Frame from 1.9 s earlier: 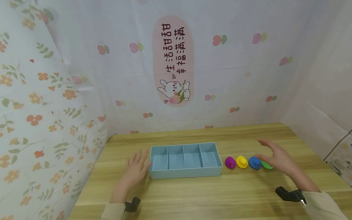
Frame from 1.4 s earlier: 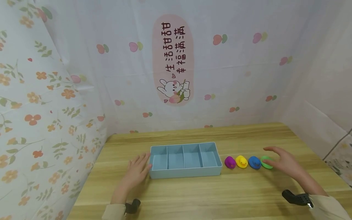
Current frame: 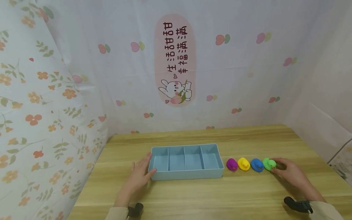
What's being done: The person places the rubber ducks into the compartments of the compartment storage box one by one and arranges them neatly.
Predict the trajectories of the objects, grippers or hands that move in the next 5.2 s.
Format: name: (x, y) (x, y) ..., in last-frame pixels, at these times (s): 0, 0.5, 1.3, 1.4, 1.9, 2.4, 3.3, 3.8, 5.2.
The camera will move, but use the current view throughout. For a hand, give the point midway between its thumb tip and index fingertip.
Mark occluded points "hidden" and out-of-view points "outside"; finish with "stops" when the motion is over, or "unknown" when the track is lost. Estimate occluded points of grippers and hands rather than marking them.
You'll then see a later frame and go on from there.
green rubber duck: (269, 164) (270, 162) (262, 152) (260, 151) (247, 149) (236, 150) (223, 148) (217, 147) (194, 150)
right hand: (273, 165) (275, 163) (265, 153) (263, 152) (251, 149) (240, 150) (226, 149) (220, 148) (197, 150)

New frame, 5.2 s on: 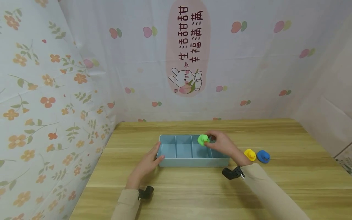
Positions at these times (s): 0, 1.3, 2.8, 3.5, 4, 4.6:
green rubber duck: (203, 140) (173, 141) (167, 149) stops
right hand: (206, 141) (174, 143) (171, 151) (172, 151) (170, 148) (173, 145)

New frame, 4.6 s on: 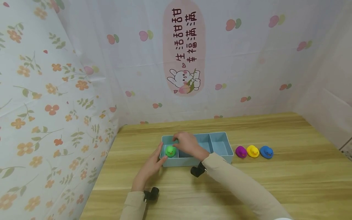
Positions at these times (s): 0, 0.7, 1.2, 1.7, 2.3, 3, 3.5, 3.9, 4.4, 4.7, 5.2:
right hand: (175, 145) (183, 141) (191, 139) (198, 137) (208, 137) (218, 136) (225, 136) (229, 136) (234, 137) (237, 137) (246, 138)

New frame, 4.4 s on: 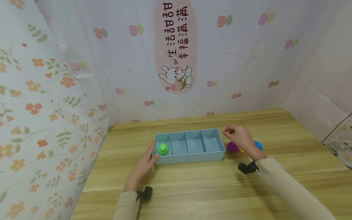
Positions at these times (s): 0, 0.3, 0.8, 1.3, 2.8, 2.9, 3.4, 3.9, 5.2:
blue rubber duck: (257, 145) (257, 145) (257, 145) (257, 145) (257, 146) (257, 146) (257, 146) (257, 146) (254, 139)
right hand: (226, 133) (229, 133) (237, 134) (247, 136) (259, 147) (259, 147) (258, 147) (259, 147) (257, 139)

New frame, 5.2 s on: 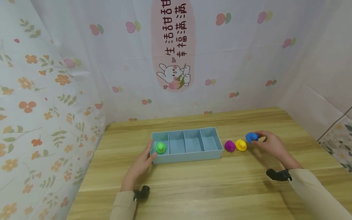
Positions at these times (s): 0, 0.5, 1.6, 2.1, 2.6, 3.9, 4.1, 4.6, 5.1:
blue rubber duck: (252, 137) (249, 137) (239, 134) (235, 132) (230, 131) (219, 132) (217, 132) (213, 133) (211, 134)
right hand: (255, 138) (252, 138) (242, 135) (238, 133) (234, 133) (221, 134) (219, 134) (216, 135) (213, 136)

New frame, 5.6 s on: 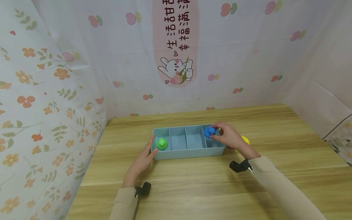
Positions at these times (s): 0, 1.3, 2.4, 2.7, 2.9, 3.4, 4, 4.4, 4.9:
blue rubber duck: (210, 132) (203, 132) (188, 134) (183, 136) (181, 137) (178, 139) (177, 142) stops
right hand: (212, 134) (205, 134) (190, 136) (185, 138) (183, 139) (180, 140) stops

